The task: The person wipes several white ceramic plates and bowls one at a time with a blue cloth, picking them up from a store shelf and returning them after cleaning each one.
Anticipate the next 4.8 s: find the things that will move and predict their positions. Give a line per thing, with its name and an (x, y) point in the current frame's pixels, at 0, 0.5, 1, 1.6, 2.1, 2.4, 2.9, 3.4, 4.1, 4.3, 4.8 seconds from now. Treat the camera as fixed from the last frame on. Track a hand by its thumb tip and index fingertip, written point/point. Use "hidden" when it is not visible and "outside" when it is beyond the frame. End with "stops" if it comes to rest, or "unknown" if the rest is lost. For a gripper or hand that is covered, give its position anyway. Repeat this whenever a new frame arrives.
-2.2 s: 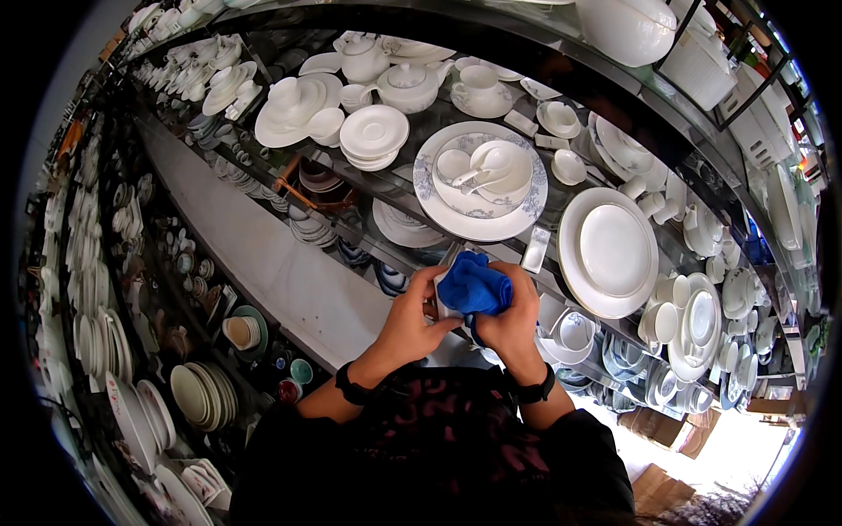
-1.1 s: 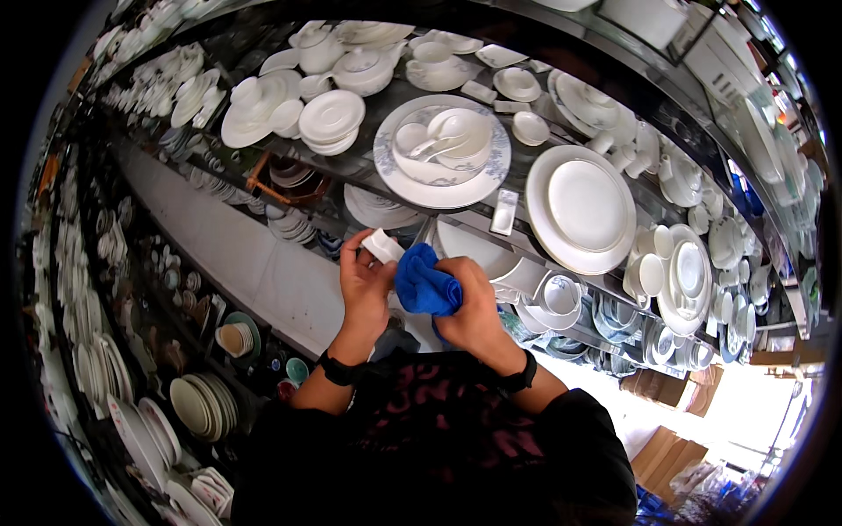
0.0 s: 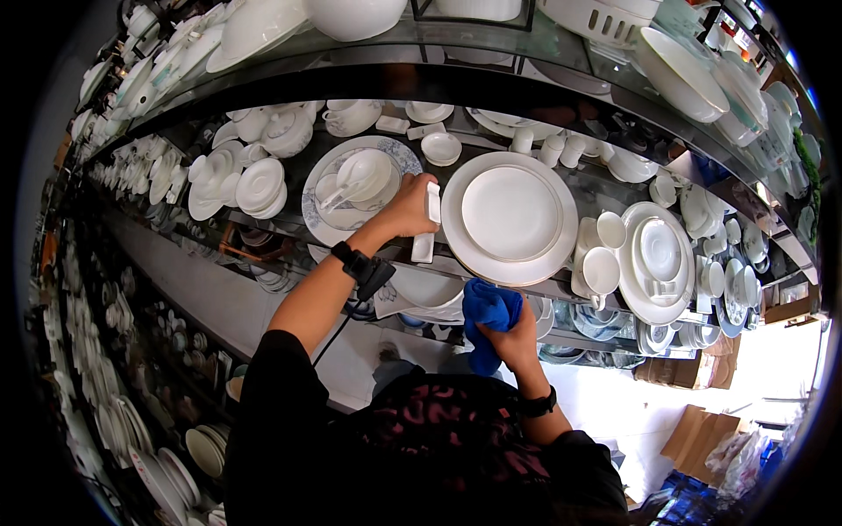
blue cloth: (489, 313) (492, 308) (491, 306) (483, 302) (430, 318) (412, 330) (361, 260) (360, 274) (423, 326) (440, 322) (468, 319)
small slim white ceramic spoon: (345, 191) (345, 191) (345, 191) (345, 191) (366, 191) (365, 184) (339, 273) (345, 292) (401, 315) (418, 311) (430, 315)
left hand: (431, 225)/(433, 182) (437, 209)/(439, 176) (433, 217)/(436, 176) (330, 197)/(322, 185) (349, 200)/(351, 222) (351, 201)/(350, 216) (313, 281)/(326, 278) (325, 304)/(326, 301) (352, 314)/(346, 330) (374, 320)/(365, 336) (399, 346)/(387, 342)
right hand: (477, 322)/(494, 296) (480, 316)/(496, 288) (478, 314)/(495, 286) (469, 315)/(487, 284) (413, 325)/(441, 300) (396, 334)/(426, 313) (371, 284)/(369, 248) (356, 285)/(363, 264) (413, 330)/(444, 295) (425, 326)/(456, 294) (444, 309)/(481, 298)

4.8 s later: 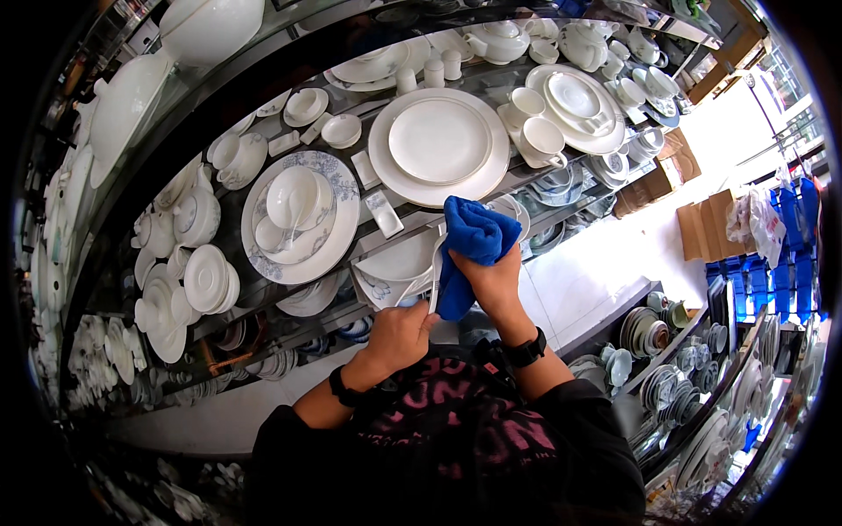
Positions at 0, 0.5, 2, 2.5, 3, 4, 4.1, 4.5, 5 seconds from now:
blue cloth: (475, 243) (471, 249) (474, 256) (488, 243) (468, 245) (453, 259) (448, 260) (438, 263) (428, 268)
small slim white ceramic spoon: (437, 270) (434, 272) (446, 221) (464, 237) (440, 226) (426, 236) (415, 236) (414, 254) (394, 246)
left hand: (434, 315)/(421, 319) (434, 319)/(422, 321) (448, 274)/(449, 290) (431, 278)/(429, 308) (439, 272)/(430, 282) (429, 291)/(425, 300) (419, 289)/(416, 300) (413, 305)/(410, 305) (377, 295)/(399, 292)
right hand: (450, 250)/(471, 219) (446, 253)/(463, 224) (453, 257)/(464, 234) (482, 239)/(471, 212) (445, 253)/(457, 225) (427, 268)/(440, 241) (422, 271)/(436, 240) (409, 282)/(430, 246) (405, 284)/(422, 247)

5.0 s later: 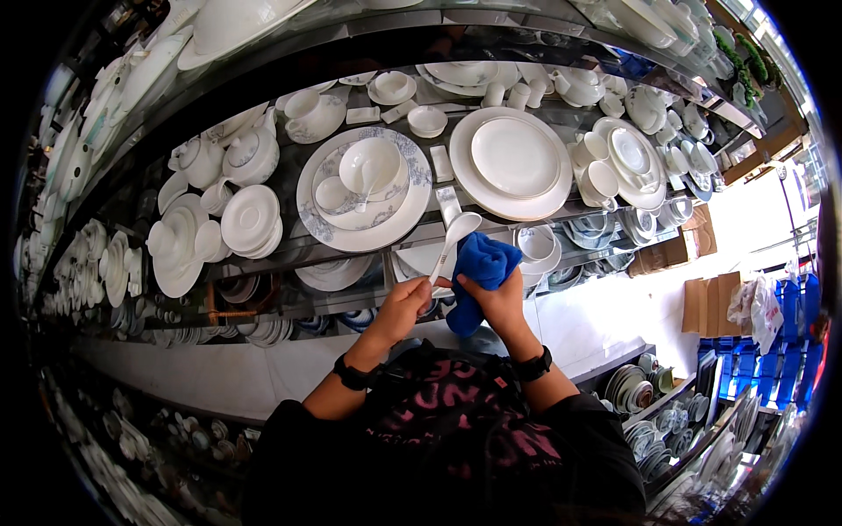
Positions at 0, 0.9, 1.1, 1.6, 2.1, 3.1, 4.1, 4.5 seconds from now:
blue cloth: (483, 268) (487, 291) (501, 292) (564, 269) (605, 230) (593, 251) (464, 250) (416, 231)
small slim white ceramic spoon: (453, 241) (467, 249) (481, 240) (570, 225) (604, 205) (604, 184) (586, 175) hidden
left hand: (429, 282)/(449, 284) (441, 287)/(451, 291) (461, 282)/(469, 287) (516, 252)/(525, 256) (569, 213)/(572, 198) (569, 189)/(568, 179) (342, 247)/(335, 233) (347, 206)/(352, 203)
right hand: (459, 278)/(481, 248) (465, 308)/(479, 271) (483, 311)/(495, 275) (551, 290)/(561, 244) (603, 250)/(595, 203) (584, 267)/(592, 226) (459, 265)/(460, 226) (414, 223)/(421, 201)

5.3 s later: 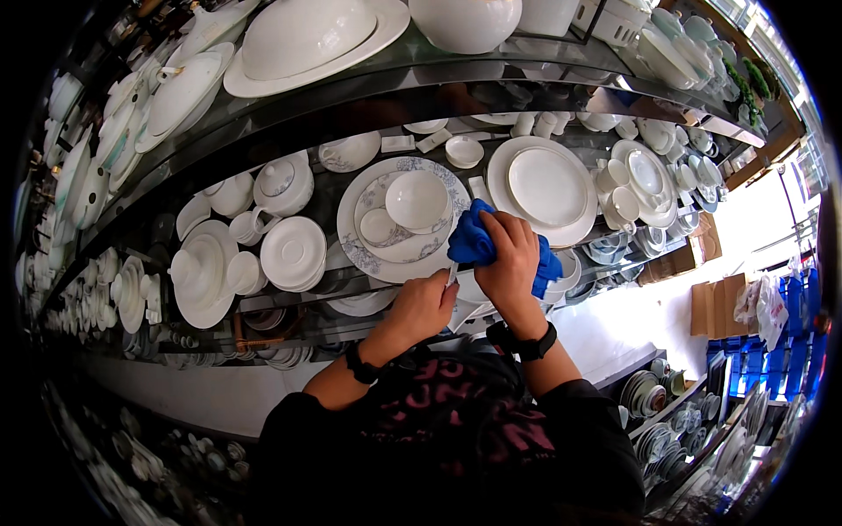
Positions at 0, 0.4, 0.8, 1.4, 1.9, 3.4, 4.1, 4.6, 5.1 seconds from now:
blue cloth: (482, 239) (478, 242) (463, 264) (475, 269) (470, 277) (516, 268) (567, 263) (568, 262) (496, 260)
white ceramic soup spoon: (453, 272) (452, 270) (456, 221) (460, 233) (459, 246) (491, 262) (556, 210) stops
left hand: (454, 285)/(446, 283) (452, 282)/(447, 278) (446, 284)/(451, 255) (435, 283)/(442, 250) (445, 300)/(451, 272) (458, 287)/(460, 287) (531, 226)/(527, 223) (521, 229)/(516, 220) (421, 240)/(379, 194)
right hand: (488, 248)/(484, 213) (479, 254)/(476, 223) (462, 276)/(460, 244) (466, 279)/(472, 248) (480, 288)/(472, 259) (530, 242)/(521, 233) (572, 256)/(567, 241) (572, 256)/(568, 238) (505, 244)/(482, 222)

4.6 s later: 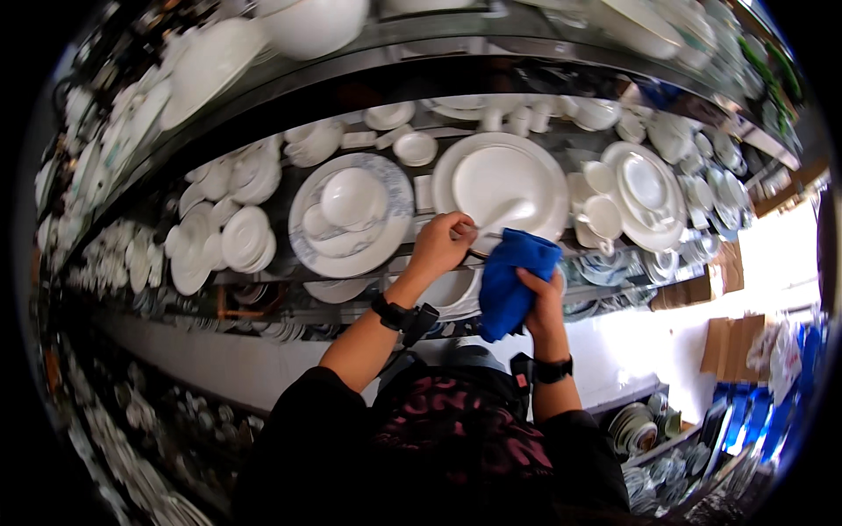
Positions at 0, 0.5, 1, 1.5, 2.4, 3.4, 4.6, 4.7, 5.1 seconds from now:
blue cloth: (513, 279) (421, 267) (389, 254) (355, 256) (307, 314) (326, 310) (337, 297) (326, 304) (374, 289)
white ceramic bowl: (353, 199) (355, 199) (336, 198) (290, 275) (268, 298) (287, 292) (295, 288) (293, 280) (337, 300)
left hand: (467, 235)/(464, 225) (364, 237)/(322, 190) (353, 234)/(303, 182) (312, 310)/(284, 235) (269, 317)/(280, 264) (280, 313)/(287, 269) (316, 282)/(326, 279) (317, 277)/(322, 267) (328, 293)/(335, 271)
right hand: (517, 273)/(520, 251) (426, 251)/(417, 224) (385, 240)/(382, 216) (348, 266)/(354, 225) (318, 325)/(288, 306) (340, 312)/(317, 286) (330, 311)/(332, 277) (329, 318)/(326, 282) (369, 303)/(372, 261)

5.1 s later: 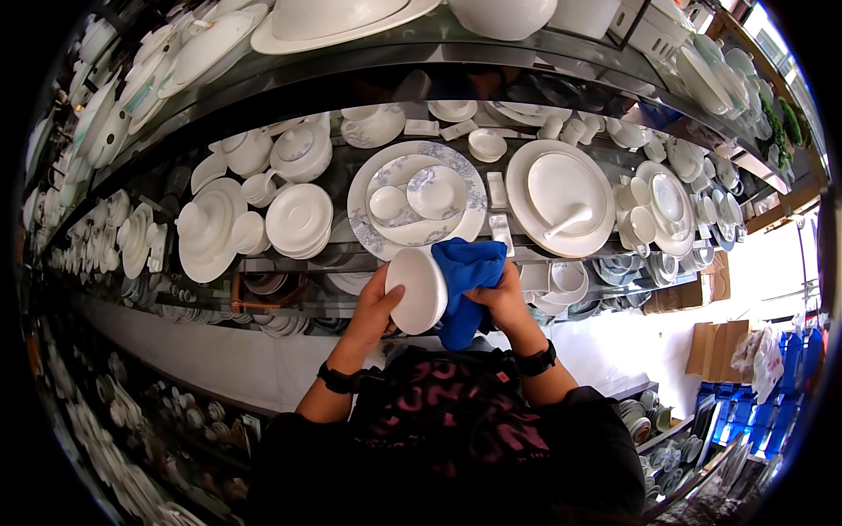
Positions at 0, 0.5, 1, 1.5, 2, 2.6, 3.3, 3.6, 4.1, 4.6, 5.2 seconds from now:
blue cloth: (467, 279) (571, 268) (581, 244) (589, 248) (474, 248) (468, 247) (476, 246) (459, 281) (430, 275) (387, 293) (372, 326)
white ceramic bowl: (416, 291) (542, 193) (562, 180) stops
small blue floral saucer: (437, 192) (437, 192) (437, 192) (437, 192) (437, 192) (438, 190) (433, 198) (410, 251) (358, 289) (352, 300) (344, 286)
left hand: (401, 284)/(403, 260) (517, 198)/(516, 183) (542, 182)/(539, 174) (543, 193)/(527, 181) (430, 229)/(404, 170) (437, 221)/(416, 169) (432, 231)/(426, 211) (431, 306)/(412, 246) (374, 314)/(363, 239) (339, 286)/(375, 250) (328, 300)/(347, 248)
right hand: (462, 293)/(464, 250) (574, 283)/(579, 222) (586, 251)/(587, 201) (601, 256)/(593, 204) (479, 247)/(474, 201) (468, 241)/(464, 201) (484, 241)/(474, 204) (465, 281)/(450, 235) (419, 290)/(426, 248) (401, 315)/(378, 295) (382, 335)/(357, 308)

